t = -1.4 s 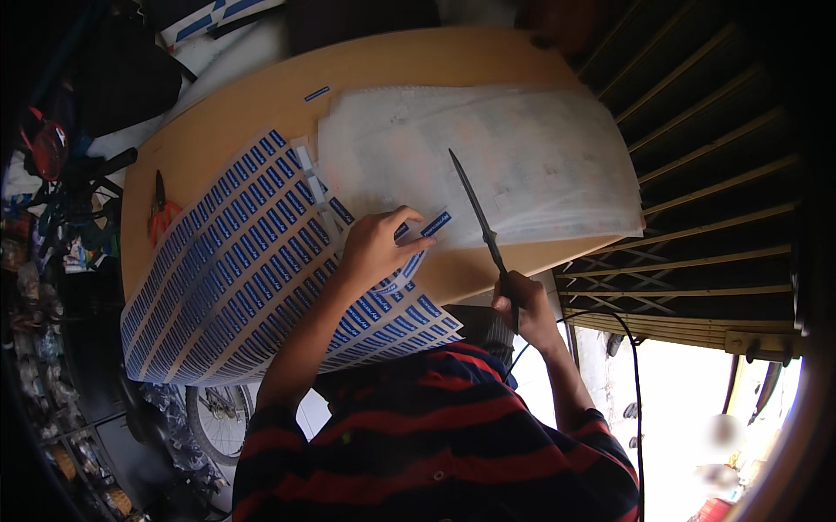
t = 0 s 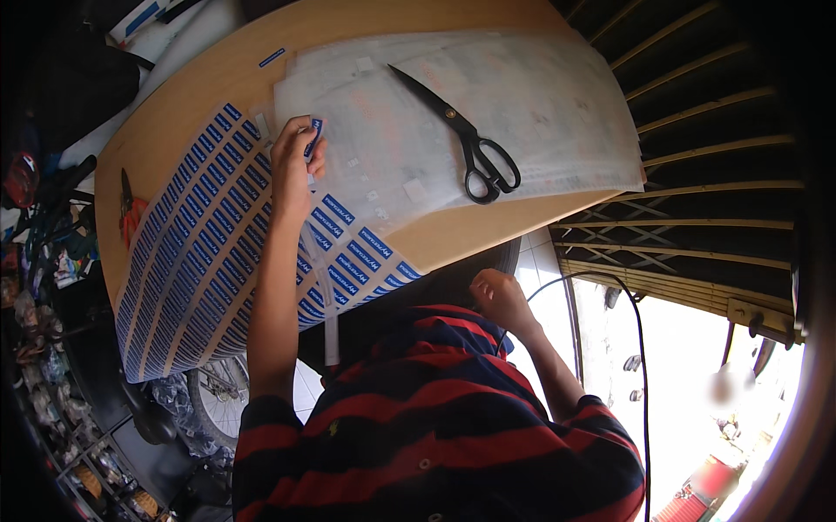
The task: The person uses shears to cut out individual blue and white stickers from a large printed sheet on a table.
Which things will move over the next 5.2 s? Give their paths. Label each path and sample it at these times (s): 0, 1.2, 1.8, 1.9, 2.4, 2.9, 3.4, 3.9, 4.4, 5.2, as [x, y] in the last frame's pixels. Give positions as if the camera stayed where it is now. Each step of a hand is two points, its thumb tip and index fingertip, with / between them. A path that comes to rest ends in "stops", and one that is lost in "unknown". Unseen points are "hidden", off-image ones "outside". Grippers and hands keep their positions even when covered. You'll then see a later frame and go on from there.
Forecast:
large black shears: [464, 130] [464, 130] [464, 130] [464, 130] [464, 130] [464, 130] [464, 130] [477, 150] [511, 178] [563, 200]
narrow strip of blue stickers: [317, 258] [304, 255] [309, 263] [305, 256] [293, 269] [305, 254] [318, 259] [320, 264] [320, 265] [309, 275]
translucent sheet with red logos: hidden [544, 173] [561, 109] [544, 117] [481, 114] [496, 153] [469, 137] [450, 126] [460, 130] [466, 133]
left hand: [311, 129]/[324, 126] [334, 132]/[340, 137] [344, 132]/[349, 141] [349, 133]/[352, 144] [276, 121]/[340, 134] [279, 148]/[335, 136] [376, 170]/[362, 155] [349, 149]/[337, 139] [349, 149]/[340, 138] [362, 144]/[361, 139]
right hand: [472, 290]/[473, 284] [648, 149]/[649, 146] [687, 29]/[675, 19] [677, 33]/[664, 21] [650, 68]/[655, 74] [636, 104]/[647, 110] [631, 106]/[642, 106] [526, 181]/[529, 170] [544, 219]/[548, 216] [529, 254]/[524, 227]

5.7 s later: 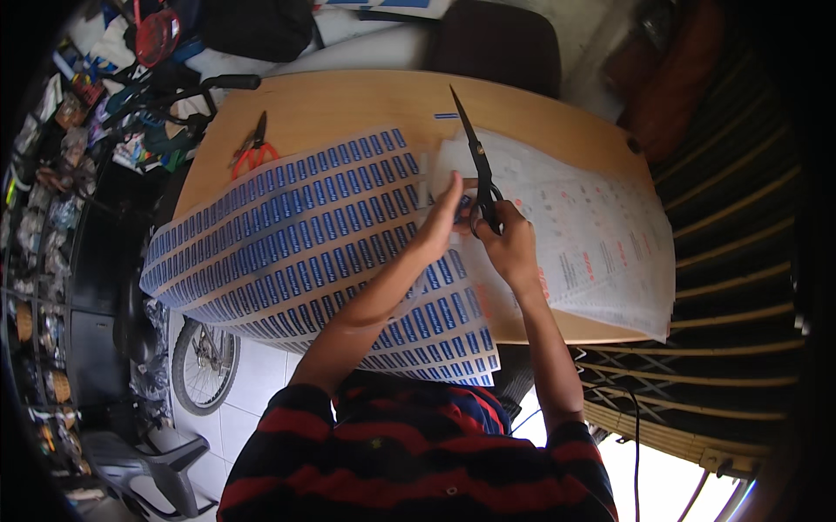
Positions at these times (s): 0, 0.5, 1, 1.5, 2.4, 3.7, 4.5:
large black shears: [481, 163] [396, 138] [433, 168] [429, 158] [472, 170] [526, 199] [525, 192]
narrow strip of blue stickers: [392, 317] [410, 282] [421, 315] [439, 344] [387, 302] [404, 264] [404, 264]
small thread snips: hidden [228, 153] [228, 153] [232, 149] [565, 234] [556, 235] [556, 235]
small stack of cut blue stickers: hidden hidden hidden hidden hidden [447, 136] [427, 113]
left hand: [467, 176]/[484, 186] [483, 193]/[488, 186] [493, 200]/[495, 189] [496, 202]/[496, 189] [481, 201]/[486, 188] [450, 138]/[454, 146] [425, 108]/[420, 99]
right hand: [482, 222]/[490, 215] [374, 163]/[373, 158] [255, 155]/[268, 153] [251, 143]/[252, 144] [560, 253]/[570, 238] [495, 249]/[501, 237] [492, 259]/[500, 242]

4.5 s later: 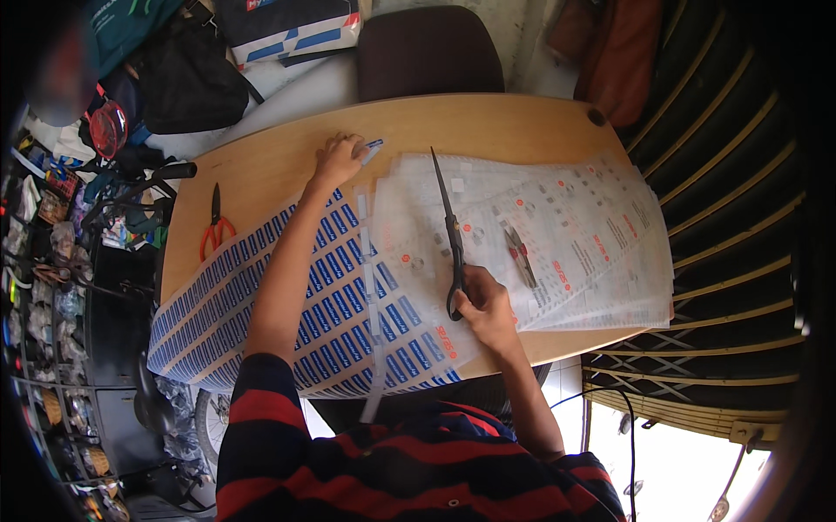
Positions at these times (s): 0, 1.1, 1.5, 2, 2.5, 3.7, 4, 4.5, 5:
large black shears: [453, 232] [454, 233] [472, 275] [459, 381] stops
narrow strip of blue stickers: [372, 307] [356, 297] [347, 335] [423, 321] [431, 328] [416, 350] [424, 338] [422, 342] [408, 340]
left hand: [365, 148]/[359, 138] [351, 212]/[346, 209] [377, 267]/[389, 260] [415, 317]/[421, 303] [425, 324]/[425, 311] [418, 337]/[421, 332] [420, 338]/[420, 331] [416, 339]/[419, 333] [413, 327]/[412, 322]
right hand: [454, 294]/[461, 273] [450, 287]/[458, 270] [474, 361]/[474, 319] [476, 457]/[477, 420] [474, 445]/[473, 415] [475, 440]/[474, 413] [472, 442]/[472, 412] [468, 439]/[473, 414] [476, 443]/[474, 417]

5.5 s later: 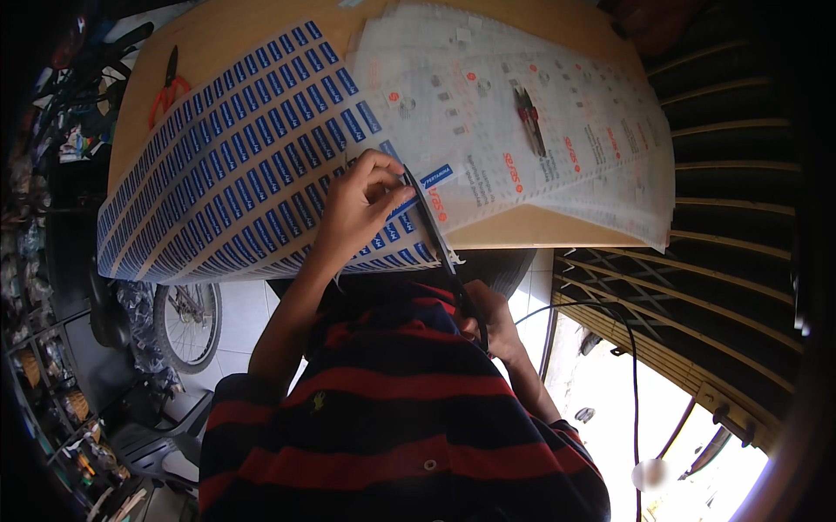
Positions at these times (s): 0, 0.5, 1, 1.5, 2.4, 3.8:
narrow strip of blue stickers: [397, 210] [387, 213] [399, 199] [403, 202] [389, 190] [385, 226]
left hand: [406, 190]/[397, 173] [381, 224]/[377, 206] [401, 197]/[397, 195] [400, 199]/[403, 191] [386, 179]/[383, 158] [397, 193]/[383, 148]

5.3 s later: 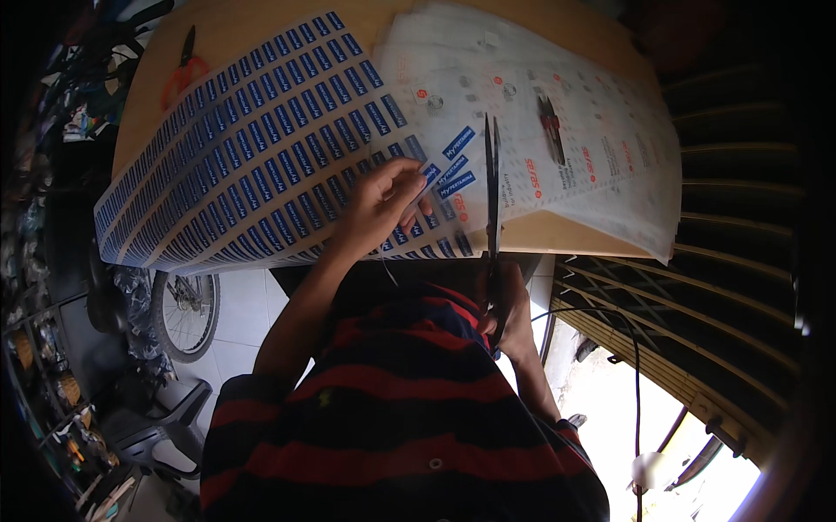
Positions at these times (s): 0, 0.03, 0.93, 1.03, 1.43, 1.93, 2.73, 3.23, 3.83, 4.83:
large black shears: [494, 228] [488, 238] [465, 261] stops
narrow strip of blue stickers: [402, 209] [401, 209] [421, 205] [421, 206] [409, 219] [403, 214] [405, 217] [408, 221] [414, 216] [423, 210]
left hand: [422, 179]/[431, 179] [426, 182]/[432, 183] [434, 202]/[432, 221] [435, 204]/[431, 222] [437, 203]/[432, 223] [425, 179]/[421, 182] [421, 189]/[424, 180] [429, 202]/[434, 192] [432, 200]/[421, 185] [427, 196]/[428, 188]
right hand: [479, 333]/[486, 280] [485, 343]/[486, 290] [495, 353]/[475, 311] [486, 347]/[472, 307] [470, 342]/[471, 305] [475, 337]/[473, 309] [475, 339]/[470, 310] [472, 338]/[470, 308] [476, 337]/[473, 305] [480, 339]/[474, 311]

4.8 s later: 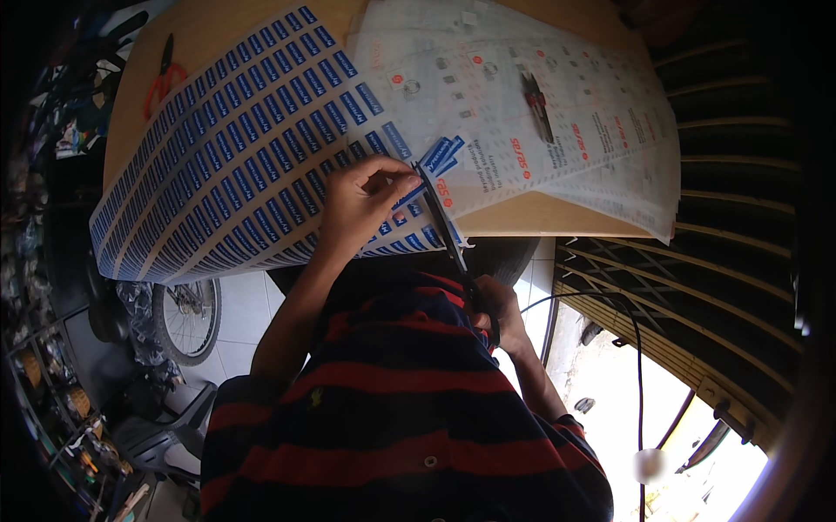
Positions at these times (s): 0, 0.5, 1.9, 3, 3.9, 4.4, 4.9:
large black shears: [452, 245] [452, 246] [449, 244] [502, 207] [493, 198] stops
narrow strip of blue stickers: [406, 197] [410, 192] [436, 179] hidden hidden hidden hidden
bunch of cut blue stickers: [444, 154] [444, 154] [444, 154] [452, 148] [473, 155] [407, 22] outside
left hand: [410, 183]/[410, 175] [408, 187]/[411, 176] [414, 184]/[404, 179] [448, 168]/[434, 131] [445, 169]/[448, 147] [402, 42]/[395, 20] outside
right hand: [473, 327]/[469, 298] [472, 324]/[468, 297] [470, 322]/[467, 298] [488, 297]/[477, 254] [479, 279]/[474, 248] [483, 281]/[477, 239] [480, 282]/[477, 251]

